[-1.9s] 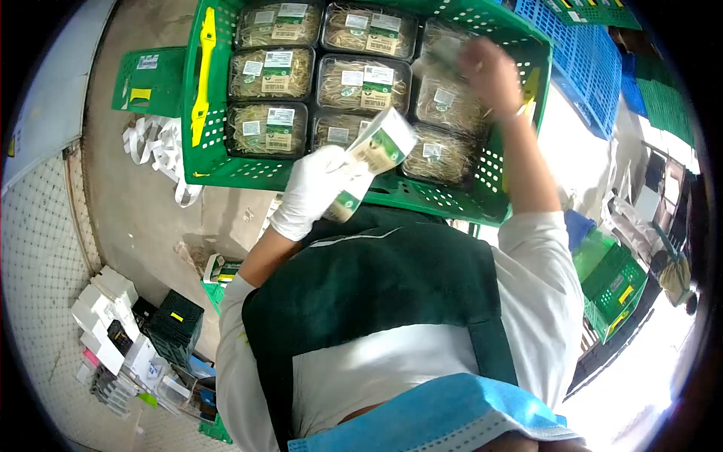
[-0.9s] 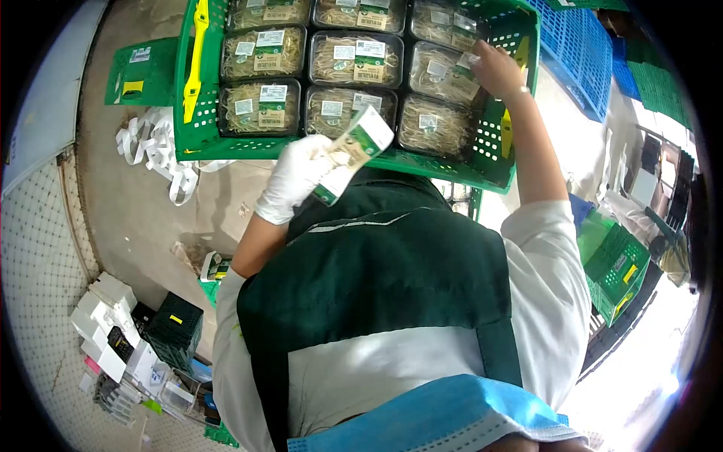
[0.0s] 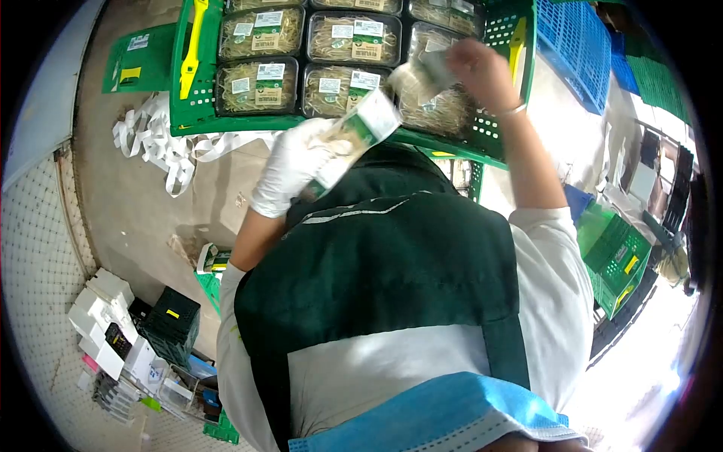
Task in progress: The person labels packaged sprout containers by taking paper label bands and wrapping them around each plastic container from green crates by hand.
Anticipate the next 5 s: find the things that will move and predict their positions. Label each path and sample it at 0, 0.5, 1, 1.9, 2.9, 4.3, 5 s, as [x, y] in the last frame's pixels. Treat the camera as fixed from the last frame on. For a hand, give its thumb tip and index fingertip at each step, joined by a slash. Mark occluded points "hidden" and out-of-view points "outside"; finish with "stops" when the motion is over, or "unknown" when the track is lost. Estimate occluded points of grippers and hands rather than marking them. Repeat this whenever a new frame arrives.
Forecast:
strip of green-and-white labels on backing paper: [352, 138] [256, 166] [196, 184] [143, 216] [74, 237] [41, 172] [45, 158]
green-and-white product label: [424, 75] [450, 105] [446, 109] hidden hidden hidden hidden
green-and-white product label: hidden hidden hidden hidden [77, 229] [62, 110] [67, 102]
left hand: [348, 146]/[344, 137] [254, 167]/[248, 148] [188, 191]/[190, 184] [131, 218]/[119, 201] [77, 237]/[79, 231] [40, 171]/[41, 168] [43, 156]/[45, 153]
right hand: [450, 61]/[449, 54] [460, 99]/[453, 87] [454, 102]/[447, 89] [442, 59]/[461, 37] [71, 236]/[70, 228] [57, 115]/[48, 108] [60, 106]/[64, 108]

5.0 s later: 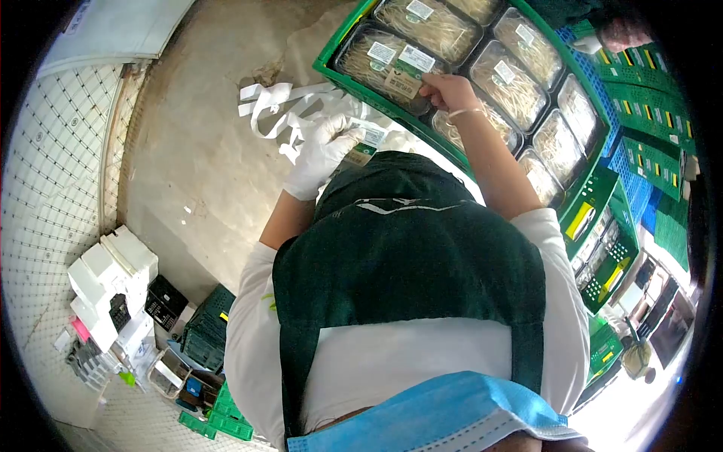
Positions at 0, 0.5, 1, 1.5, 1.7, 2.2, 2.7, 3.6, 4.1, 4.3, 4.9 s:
strip of green-and-white labels on backing paper: [361, 141] [335, 171] [328, 189] [310, 206] [310, 190] [329, 181] [333, 128] [369, 135] [405, 109] [409, 111] [414, 104]
green-and-white product label: [409, 71] [393, 133] [354, 127] [332, 147] [317, 127] [405, 78] [396, 80] [408, 71] stops
green-and-white product label: hidden hidden hidden hidden hidden hidden hidden hidden hidden [422, 88] [440, 41]
left hand: [362, 133]/[367, 131] [338, 121]/[372, 129] [349, 140]/[359, 121] [329, 169]/[331, 165] [315, 139]/[325, 141] [331, 149]/[341, 151] [310, 76]/[340, 88] [365, 112]/[368, 111] [400, 89]/[404, 86] [412, 87]/[409, 93] [425, 85]/[419, 78]
right hand: [423, 76]/[422, 86] [423, 149]/[412, 137] [406, 122]/[407, 107] [382, 136]/[394, 137] [388, 154]/[387, 136] [412, 66]/[422, 52] [390, 87]/[405, 52] [443, 28]/[457, 13] [425, 89]/[425, 79] [464, 7]/[463, 5] [460, 39]/[457, 32]

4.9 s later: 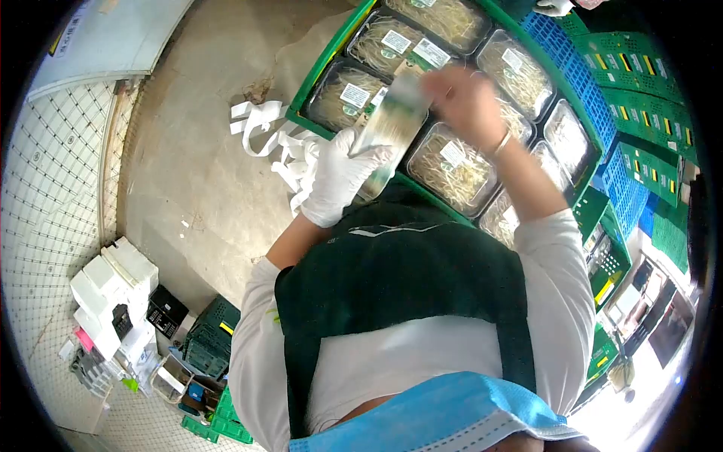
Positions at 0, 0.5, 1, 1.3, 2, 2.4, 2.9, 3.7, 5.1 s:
strip of green-and-white labels on backing paper: [377, 169] [338, 170] [388, 182] [399, 220] [445, 225] [435, 198] [450, 221] [461, 204] [441, 228]
green-and-white product label: [401, 107] [447, 16] [463, 38] hidden hidden hidden hidden hidden hidden
green-and-white product label: hidden [339, 167] [392, 168] [454, 165] [475, 183] stops
green-and-white product label: hidden hidden hidden hidden [450, 216] [525, 137] [513, 138] stops
green-and-white product label: hidden hidden hidden hidden hidden [469, 211] [494, 223] [559, 125] hidden
green-and-white product label: hidden hidden hidden hidden hidden hidden hidden [441, 174] [525, 233]
left hand: [389, 149]/[384, 139] [339, 169]/[341, 155] [391, 166]/[398, 147] [422, 203]/[407, 198] [448, 223]/[458, 205] [428, 201]/[429, 195] [450, 212]/[459, 201] [453, 214]/[452, 197] [438, 231]/[441, 222]
right hand: [430, 91]/[428, 81] [445, 21]/[463, 2] [416, 161]/[418, 139] [498, 153]/[505, 145] [465, 228]/[467, 217] [533, 134]/[544, 125] [488, 213]/[490, 198] [505, 191]/[503, 152] [527, 99]/[536, 75]

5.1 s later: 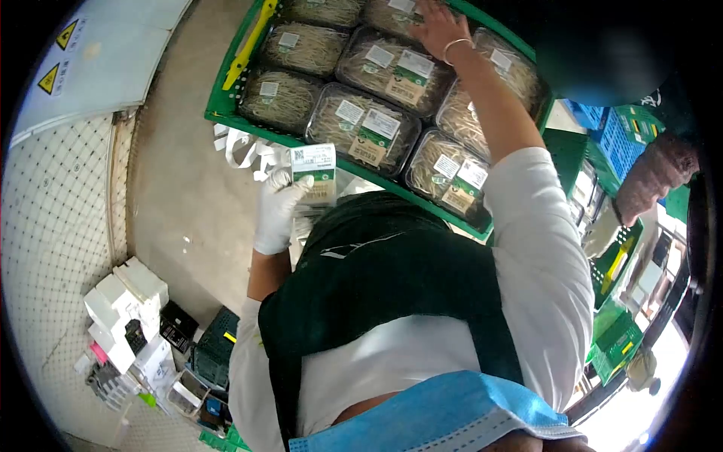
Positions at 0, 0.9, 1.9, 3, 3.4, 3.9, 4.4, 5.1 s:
strip of green-and-white labels on backing paper: [314, 177] [418, 188] [432, 195] [291, 191] [210, 187] [229, 165] [231, 148] [240, 136]
green-and-white product label: hidden [513, 137] [494, 126] [494, 126] hidden hidden hidden hidden
green-and-white product label: hidden hidden hidden [292, 183] [285, 106] stops
green-and-white product label: hidden hidden hidden hidden [221, 171] [245, 153] [309, 50] [311, 49]
green-and-white product label: hidden hidden hidden hidden hidden hidden [243, 132] [336, 2]
left hand: [310, 180]/[314, 171] [419, 189]/[422, 178] [435, 178]/[440, 172] [285, 185]/[285, 181] [203, 194]/[205, 187] [226, 157]/[227, 156] [224, 159]/[229, 154] [234, 133]/[238, 135]
right hand: [414, 31]/[421, 6] [526, 133]/[532, 120] [441, 190]/[440, 168] [300, 181]/[300, 168] [288, 104]/[291, 79] [236, 160]/[238, 148] [307, 46]/[321, 23] [331, 1]/outside

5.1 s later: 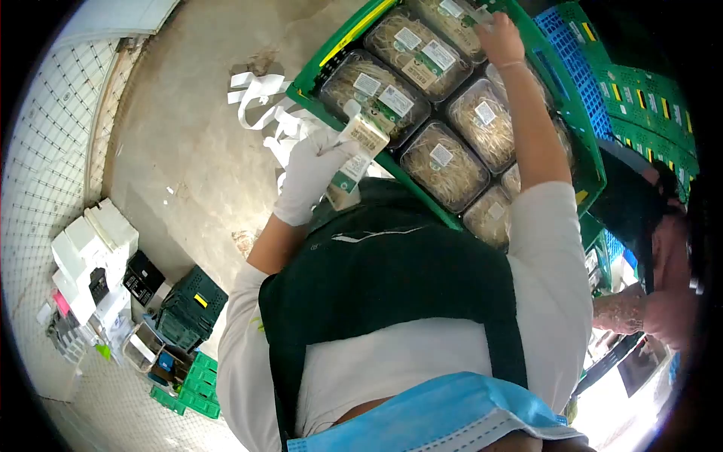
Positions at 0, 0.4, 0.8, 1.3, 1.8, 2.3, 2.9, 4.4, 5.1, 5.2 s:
strip of green-and-white labels on backing paper: [357, 153] [399, 148] [459, 187] [466, 192] [462, 213] [434, 222] [395, 205] [498, 267] [499, 248] [495, 251]
green-and-white product label: hidden [406, 131] [459, 155] [534, 107] [534, 107] [534, 107] [534, 107] hidden hidden hidden
green-and-white product label: hidden hidden hidden [470, 177] [512, 163] [500, 138] [500, 138] [500, 138] hidden hidden
green-and-white product label: hidden hidden hidden hidden [480, 202] [459, 204] [452, 189] [489, 215] stops
green-and-white product label: hidden hidden hidden hidden hidden hidden [399, 182] hidden [511, 248] [511, 248]
green-and-white product label: hidden hidden hidden hidden hidden hidden hidden [523, 285] [562, 246] [562, 246]
left hand: [352, 148]/[351, 148] [385, 161]/[386, 141] [465, 184]/[456, 178] [460, 201]/[460, 186] [458, 218]/[454, 212] [431, 215]/[436, 205] [382, 200]/[385, 199] [512, 263]/[513, 258] [492, 251]/[499, 237] [492, 252]/[501, 236]
right hand: [473, 25]/[485, 10] [452, 86]/[461, 65] [496, 168]/[497, 163] [525, 123]/[539, 112] [530, 159]/[539, 151] [478, 205]/[482, 184] [457, 185]/[469, 173] [508, 268]/[512, 259] [531, 249]/[533, 223] [516, 258]/[523, 242]

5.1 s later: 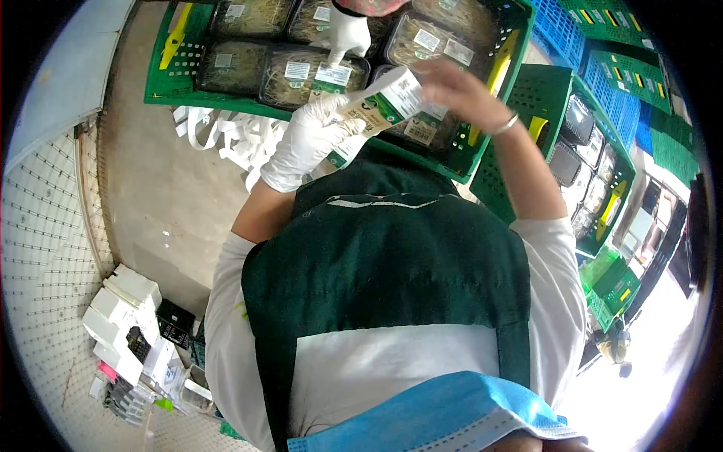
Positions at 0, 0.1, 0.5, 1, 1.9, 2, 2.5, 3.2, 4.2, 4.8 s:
strip of green-and-white labels on backing paper: [371, 115] [364, 120] [350, 110] [288, 104] [167, 149] [166, 144] [177, 122] [184, 93] [243, 70] [266, 68]
green-and-white product label: [386, 102] [384, 103] [461, 21] [449, 8] hidden hidden hidden hidden hidden hidden
green-and-white product label: hidden hidden [364, 92] [309, 90] [239, 67] stops
green-and-white product label: hidden hidden hidden hidden [171, 134] [171, 124] [238, 19] [258, 13] stops
green-and-white product label: hidden hidden hidden hidden hidden hidden [140, 112] [146, 81] outside hidden
green-and-white product label: hidden hidden hidden hidden hidden hidden hidden hidden [247, 59] outside
left hand: [359, 122]/[363, 102] [360, 123]/[365, 100] [348, 110]/[345, 110] [276, 117]/[277, 96] [162, 160]/[165, 147] [165, 153]/[167, 138] [170, 136]/[174, 136] [178, 91]/[182, 86] [238, 64]/[241, 61] [253, 90]/[255, 77]
right hand: [422, 94]/[414, 67] [402, 114]/[401, 90] [475, 25]/[481, 12] [372, 33]/[374, 20] [220, 63]/[234, 37] [163, 109]/[166, 98] [239, 12]/outside [186, 84]/[189, 75] [252, 61]/[253, 52] outside

